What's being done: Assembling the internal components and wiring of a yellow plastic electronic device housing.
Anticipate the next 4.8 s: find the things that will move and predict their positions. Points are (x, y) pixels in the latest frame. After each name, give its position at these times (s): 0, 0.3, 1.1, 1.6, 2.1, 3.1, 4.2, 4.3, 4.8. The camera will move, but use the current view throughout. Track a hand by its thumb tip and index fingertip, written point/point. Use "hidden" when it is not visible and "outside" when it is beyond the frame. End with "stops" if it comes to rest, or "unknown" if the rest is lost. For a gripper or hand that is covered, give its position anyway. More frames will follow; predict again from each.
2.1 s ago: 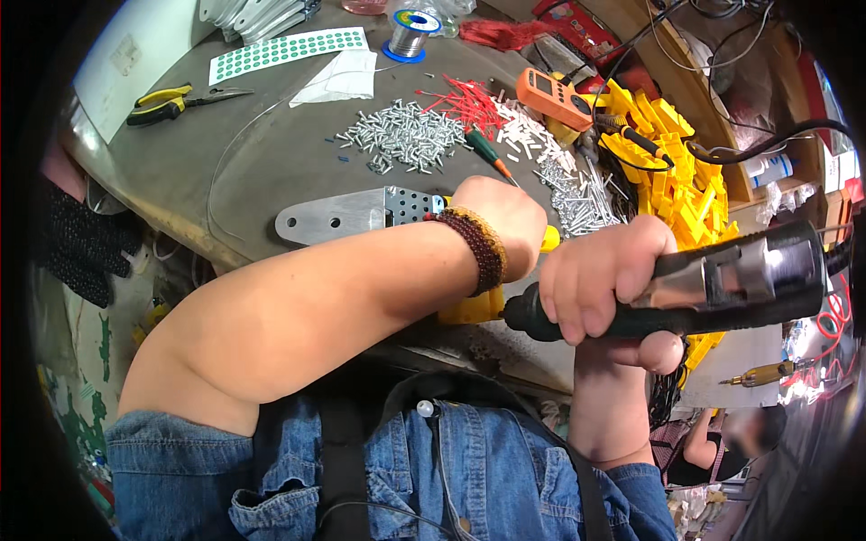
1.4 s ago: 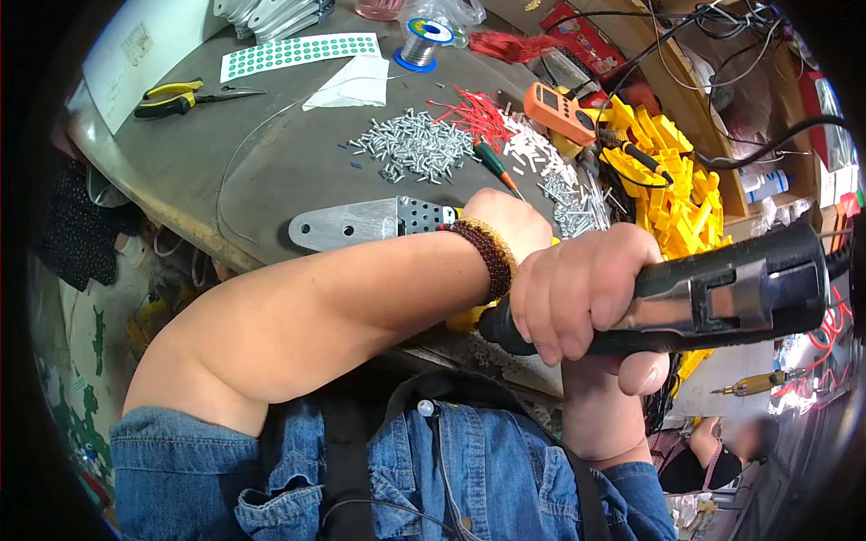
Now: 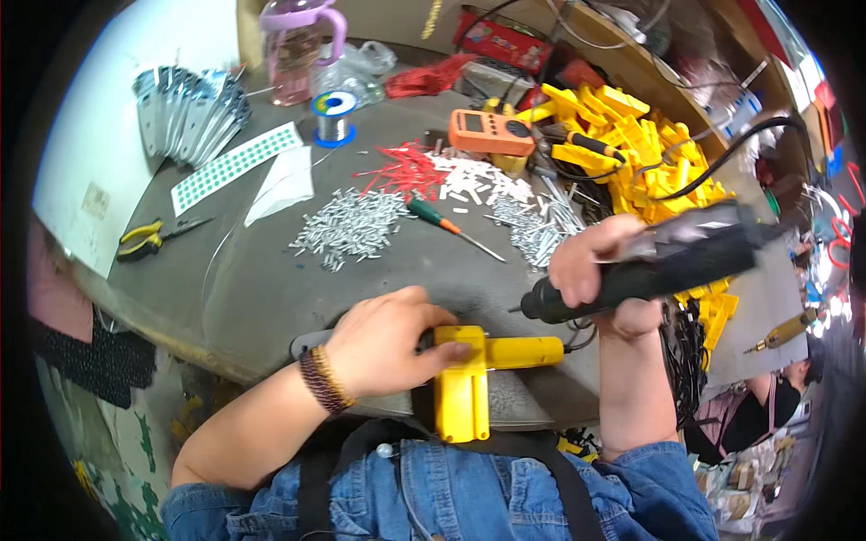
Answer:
dark green electric screwdriver: (649, 266) (656, 316) (625, 349) (610, 343) (609, 344) (600, 336) stops
assembled yellow welding tool with cord: (457, 360) (444, 354) (437, 354) (443, 359) (451, 357) (458, 357) stops
yellow and black pliers: (154, 237) (154, 237) (154, 237) (154, 237) (154, 237) (154, 237) (154, 237) (152, 241) (137, 183)
left hand: (461, 356)/(451, 328) (476, 257)/(467, 246) (409, 291)/(410, 289) (397, 326)/(397, 323) (399, 331)/(401, 328) (409, 344)/(410, 329) (204, 203)/(196, 186) (144, 260)/(134, 241) (136, 171)/(137, 170)
right hand: (625, 325)/(591, 254) (697, 319)/(679, 284) (669, 355)/(664, 319) (654, 352)/(652, 311) (660, 350)/(654, 313) (652, 339)/(640, 310) (647, 349)/(635, 308) (645, 346)/(631, 303) (644, 339)/(630, 301)

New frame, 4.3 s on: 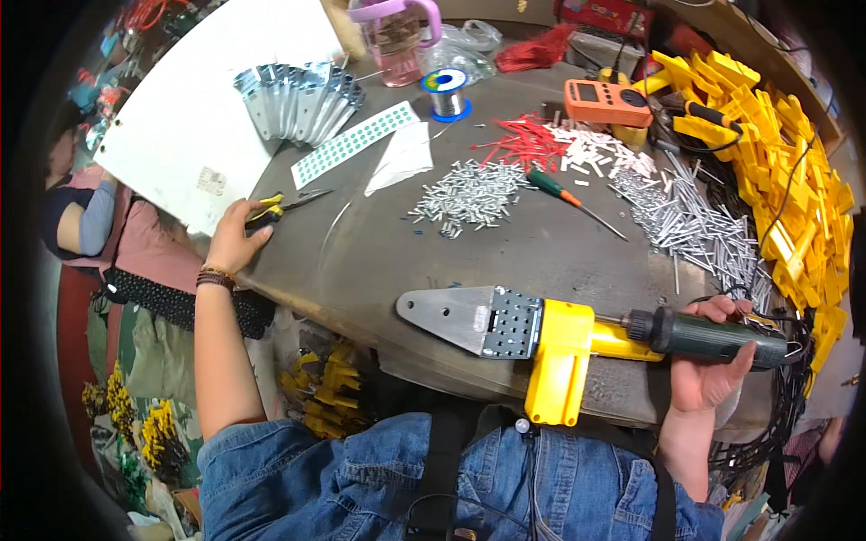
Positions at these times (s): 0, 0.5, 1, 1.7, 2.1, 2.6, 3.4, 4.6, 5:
dark green electric screwdriver: (706, 339) (707, 337) (707, 333) (709, 328) (727, 349) (732, 390) (722, 378) (707, 369) (706, 367)
yellow and black pliers: (276, 210) (251, 162) (504, 195) (537, 184) (245, 199) (302, 203) stops
left hand: (267, 226)/(257, 210) (255, 151)/(255, 150) (482, 144)/(532, 140) (578, 160)/(555, 103) (219, 166)/(218, 166) (475, 205)/(474, 177) (507, 267)/(511, 265) (505, 333)/(508, 326) (516, 347)/(512, 340)
right hand: (753, 352)/(748, 300) (754, 345)/(747, 299) (753, 348)/(746, 303) (752, 360)/(750, 305) (769, 407)/(781, 337) (767, 434)/(790, 372) (742, 415)/(767, 348) (746, 397)/(761, 336) (747, 399)/(760, 345)

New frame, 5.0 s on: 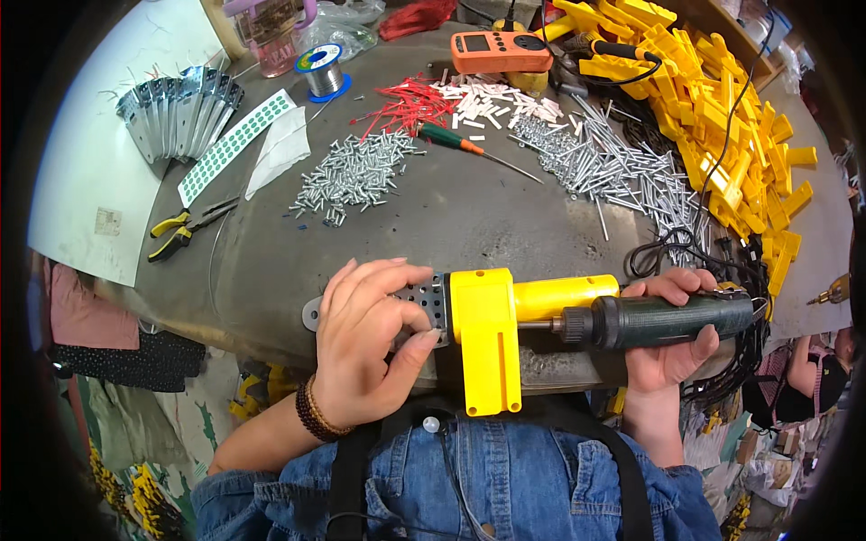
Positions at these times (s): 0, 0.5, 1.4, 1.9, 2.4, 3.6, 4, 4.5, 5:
dark green electric screwdriver: (656, 319) (658, 323) (661, 325) (773, 271) (755, 247) stops
assembled yellow welding tool with cord: (483, 306) (483, 306) (490, 308) (480, 319) (279, 216) (277, 194) stops
metal heating plate with wires: hidden hidden hidden hidden hidden (152, 116) (139, 168) (158, 340) (219, 347)
green and orange screwdriver: (472, 147) (472, 147) (472, 147) (472, 147) (472, 147) (453, 123) hidden hidden hidden
left hand: (425, 338)/(417, 332) (428, 340)/(417, 332) (441, 343)/(429, 336) (418, 365)/(411, 297) (241, 259)/(242, 230) (164, 135)/(147, 136) (157, 166)/(143, 154) (209, 405)/(173, 367) (249, 425)/(213, 393)
right hand: (712, 345)/(714, 283) (709, 348)/(712, 285) (710, 360)/(717, 295) (801, 236)/(801, 230) (629, 159)/(623, 140) (479, 143)/(486, 120) (764, 204)/(761, 156) (714, 334)/(719, 302) (710, 351)/(716, 322)

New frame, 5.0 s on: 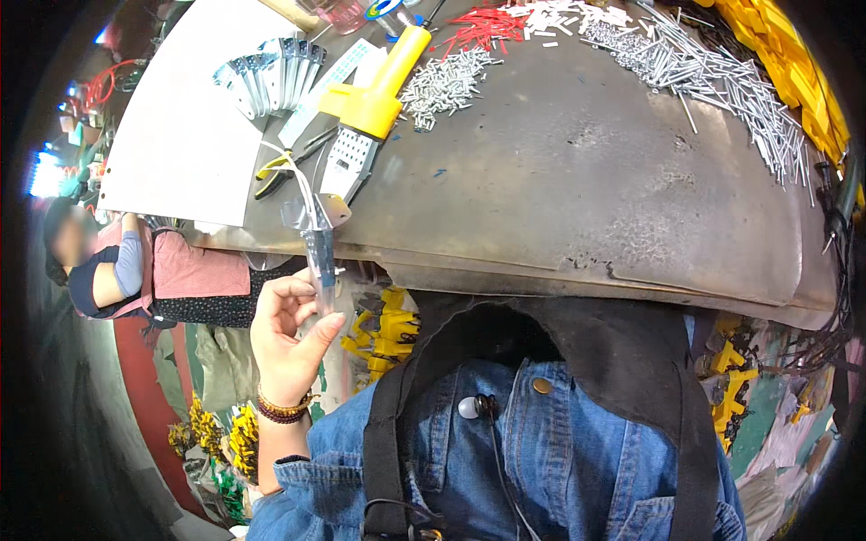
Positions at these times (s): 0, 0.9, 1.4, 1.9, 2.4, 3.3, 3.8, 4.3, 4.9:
metal heating plate with wires: (319, 257) (348, 266) (486, 215) (459, 209) (458, 194) (478, 194) (428, 202) stops
yellow plastic housing: hidden hidden hidden hidden hidden (805, 90) (763, 73) (487, 131) (561, 119)
pair of long silver screws: hidden hidden hidden hidden hidden hidden hidden (745, 137) (713, 141)
left hand: (337, 320)/(306, 292) (362, 322)/(334, 293) (480, 262)/(482, 179) (576, 231)/(589, 210) (604, 191)/(609, 183) (589, 237)/(578, 170) (627, 204)/(624, 101) (438, 120)/(428, 76) (541, 159)/(535, 111)
right hand: (813, 293)/(819, 257) (785, 286)/(787, 255) (820, 251)/(819, 217) (712, 45)/(712, 36) (715, 99)/(712, 86) (787, 102)/(793, 105) (827, 131)/(809, 106) (755, 145)/(748, 135) (724, 142)/(719, 122)

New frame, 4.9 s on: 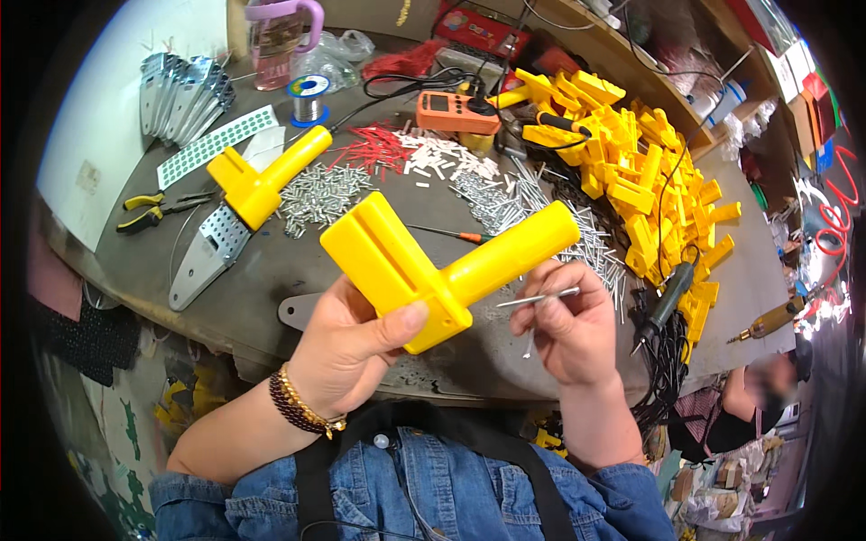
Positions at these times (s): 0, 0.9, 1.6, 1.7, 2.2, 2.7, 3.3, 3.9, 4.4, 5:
dark green electric screwdriver: (667, 302) (667, 302) (667, 302) (667, 302) (667, 302) (667, 302) (673, 291) (663, 376) (616, 367) (604, 368)
metal heating plate with wires: (303, 312) (303, 312) (303, 312) (303, 312) (359, 322) (360, 327) (351, 315) (349, 316) (344, 314) (336, 317)
yellow plastic housing: (430, 277) (405, 291) (406, 310) (450, 312) (451, 313) (448, 311) (476, 338) (475, 336) stops
pair of long silver screws: (539, 303) (433, 314) (410, 363) (408, 369) (417, 321) hidden hidden hidden hidden hidden
left hand: (413, 309)/(409, 261) (411, 338)/(407, 290) (407, 344)/(421, 281) (420, 361)/(418, 263) (413, 360)/(421, 277) (421, 366)/(430, 277) (477, 375)/(484, 322) (481, 369)/(491, 321) (478, 362)/(489, 320) (475, 363)/(492, 322)
right hand: (546, 305)/(547, 289) (473, 341)/(450, 316) (491, 348)/(464, 307) (525, 337)/(498, 302) (498, 344)/(482, 305) (496, 343)/(484, 310) (658, 294)/(684, 297) (672, 416)/(670, 369) (661, 381)/(652, 340) (654, 395)/(635, 338)

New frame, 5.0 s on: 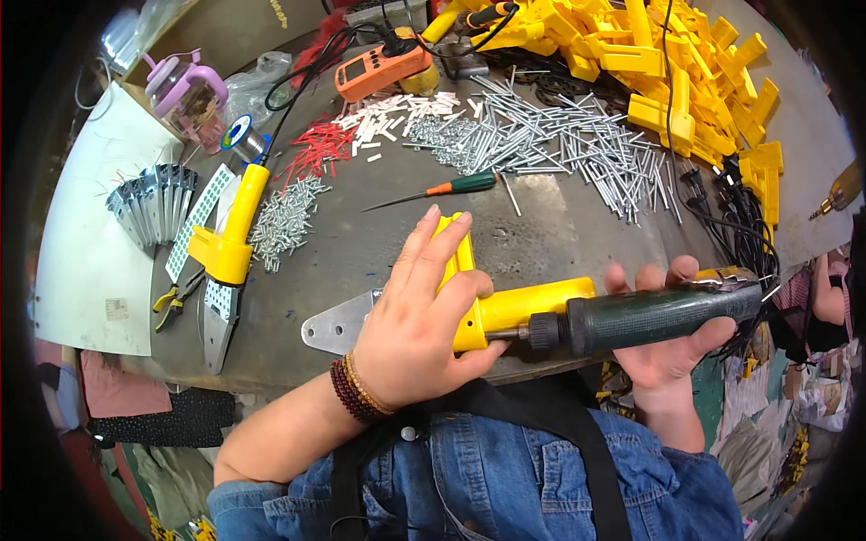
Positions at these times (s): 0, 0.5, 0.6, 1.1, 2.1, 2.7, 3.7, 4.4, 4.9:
dark green electric screwdriver: (647, 316) (651, 315) (649, 314) (633, 308) (635, 321) (638, 324) (642, 330) (656, 279) (653, 297)
assembled yellow welding tool with cord: (229, 260) (229, 260) (229, 260) (229, 260) (229, 260) (229, 260) (203, 252) (216, 472) hidden
metal heating plate with wires: (346, 325) (365, 329) (365, 329) (375, 323) (374, 320) (372, 316) (359, 329) stops
yellow plastic housing: (471, 308) (455, 298) stops
left hand: (487, 337)/(483, 287) (410, 152)/(404, 148) (407, 151)/(405, 151) (397, 338)/(391, 329) (418, 347)/(404, 337) (421, 344)/(404, 343) (289, 40)/(325, 53) (126, 453)/(135, 453) (244, 392)/(242, 386)
right hand: (731, 337)/(689, 257) (717, 344)/(688, 259) (716, 340)/(686, 261) (699, 325)/(692, 257) (700, 346)/(699, 276) (707, 364)/(701, 304) (694, 370)/(694, 282) (721, 299)/(708, 231) (716, 320)/(708, 244)

